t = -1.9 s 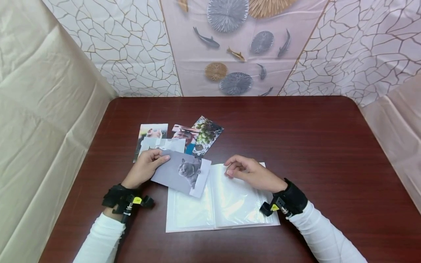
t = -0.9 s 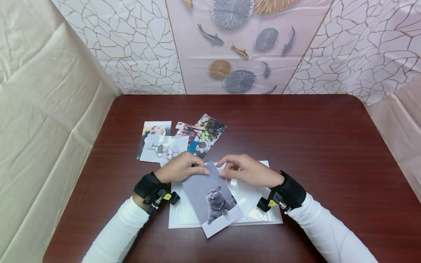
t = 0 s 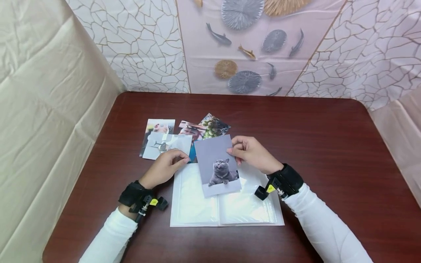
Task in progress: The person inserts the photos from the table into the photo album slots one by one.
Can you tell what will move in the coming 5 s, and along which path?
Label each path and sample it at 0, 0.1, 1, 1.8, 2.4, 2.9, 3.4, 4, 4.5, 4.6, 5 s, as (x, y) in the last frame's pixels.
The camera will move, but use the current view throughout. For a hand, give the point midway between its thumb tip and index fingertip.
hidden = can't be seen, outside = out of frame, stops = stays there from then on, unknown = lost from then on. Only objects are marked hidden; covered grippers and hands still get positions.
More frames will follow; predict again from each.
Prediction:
gray cat photo: (217, 165) (215, 161) (202, 133) (208, 134) (210, 133) (210, 134) (210, 134) (210, 133) (208, 132) stops
right hand: (233, 151) (231, 147) (223, 126) (229, 129) (231, 128) (230, 129) (230, 129) (230, 128) (228, 133) stops

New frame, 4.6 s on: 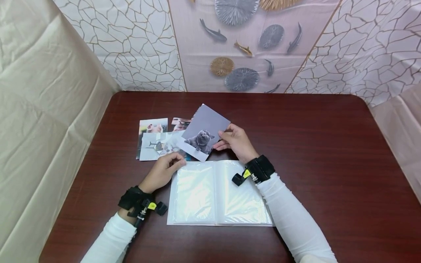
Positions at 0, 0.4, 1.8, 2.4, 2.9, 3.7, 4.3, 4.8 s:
gray cat photo: (203, 133) (203, 135) (203, 139) (202, 143) (203, 142) (202, 145) (200, 148) (198, 153)
right hand: (224, 133) (225, 135) (224, 137) (223, 140) (224, 139) (218, 129) (216, 131) (214, 135)

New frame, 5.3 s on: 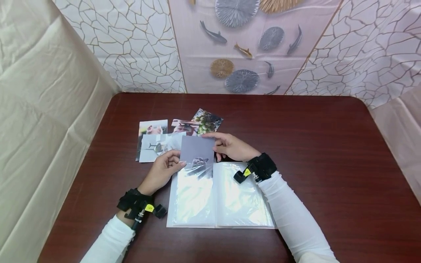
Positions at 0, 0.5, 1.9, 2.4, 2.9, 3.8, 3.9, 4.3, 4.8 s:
gray cat photo: (197, 163) (197, 166) (197, 170) (197, 174) (197, 178) (196, 186) (196, 188) (196, 193) (195, 195)
right hand: (211, 141) (211, 144) (208, 148) (207, 151) (207, 155) (207, 160) (207, 160) (207, 164) (207, 164)

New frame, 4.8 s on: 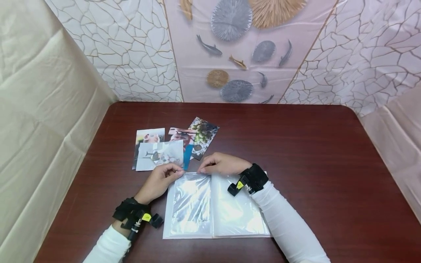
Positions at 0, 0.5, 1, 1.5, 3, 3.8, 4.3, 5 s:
pale photo of cat with shark hat: (160, 156) (160, 156) (160, 156) (161, 155) (163, 146) (179, 141) (203, 139) (215, 141)
left hand: (189, 171) (188, 171) (188, 172) (156, 157) (152, 149) (170, 143) (192, 141) (207, 137)
right hand: (204, 171) (209, 171) (230, 172) (232, 171) (236, 169) (237, 168) (240, 167) (242, 167)

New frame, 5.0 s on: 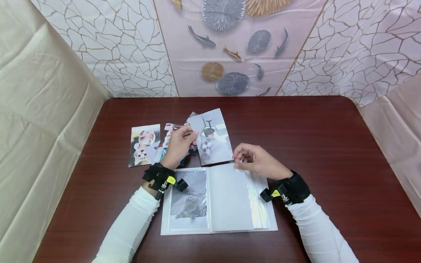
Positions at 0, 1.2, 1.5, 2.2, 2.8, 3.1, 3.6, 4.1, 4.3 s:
pale photo of cat with shark hat: (210, 137) (218, 139) (221, 141) (221, 141) (222, 141) stops
left hand: (203, 132) (211, 132) (214, 133) (212, 136) (214, 134) (214, 133) (213, 132) (213, 129) (213, 128)

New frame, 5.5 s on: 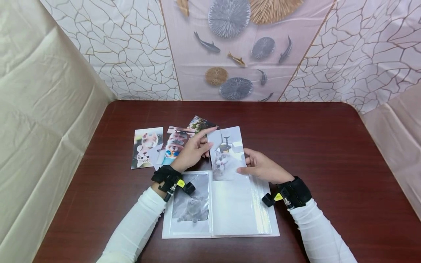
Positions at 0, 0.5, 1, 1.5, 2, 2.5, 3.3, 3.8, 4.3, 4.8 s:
pale photo of cat with shark hat: (227, 153) (227, 156) (227, 157) (226, 156) (226, 157) (227, 160) (228, 164) stops
left hand: (219, 135) (220, 137) (222, 138) (220, 136) (220, 137) (221, 139) (224, 142) (224, 144) stops

